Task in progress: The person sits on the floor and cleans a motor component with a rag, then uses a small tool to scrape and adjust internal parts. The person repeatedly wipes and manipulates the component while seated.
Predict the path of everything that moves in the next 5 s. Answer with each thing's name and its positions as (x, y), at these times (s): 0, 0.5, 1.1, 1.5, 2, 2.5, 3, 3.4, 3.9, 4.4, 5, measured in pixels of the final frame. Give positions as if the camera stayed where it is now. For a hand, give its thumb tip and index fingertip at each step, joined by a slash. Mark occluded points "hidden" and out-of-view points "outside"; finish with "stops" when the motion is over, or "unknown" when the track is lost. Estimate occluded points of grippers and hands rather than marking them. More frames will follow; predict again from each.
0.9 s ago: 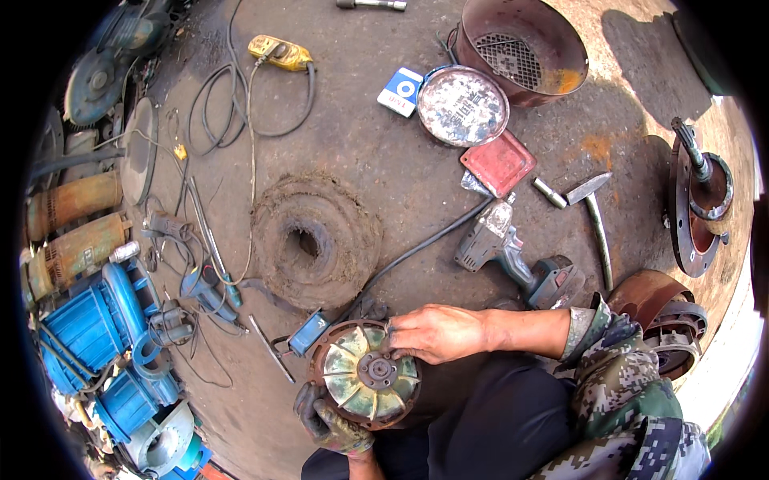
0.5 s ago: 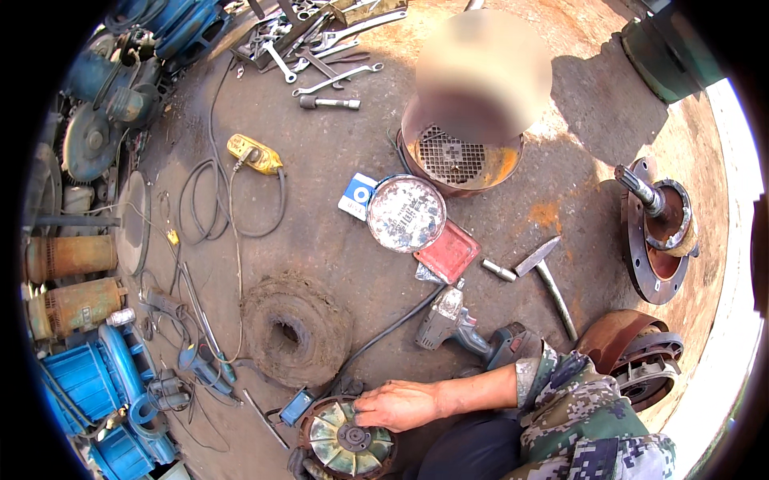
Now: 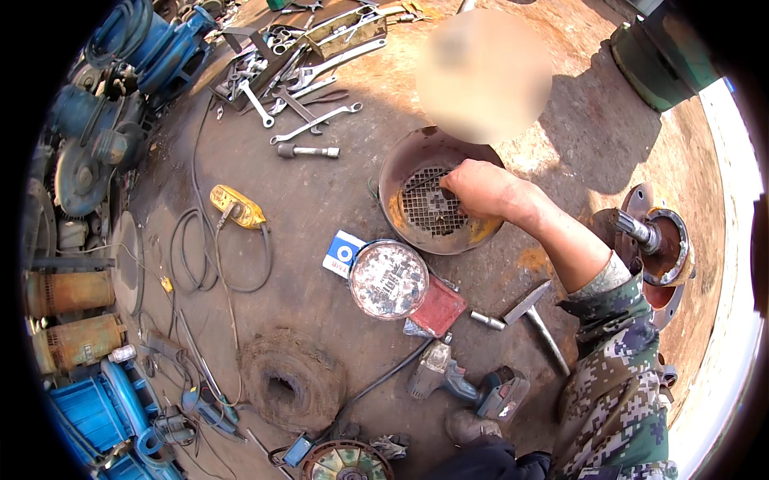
small dark bolt: hidden hidden hidden hidden outside outside outside outside outside (377, 478) (360, 471)
right hand: (468, 206)/(457, 193) (451, 236)/(445, 231) (457, 169)/(456, 171) (418, 201)/(420, 186) outside outside outside outside outside (386, 479)/(378, 475) (382, 475)/(371, 475)

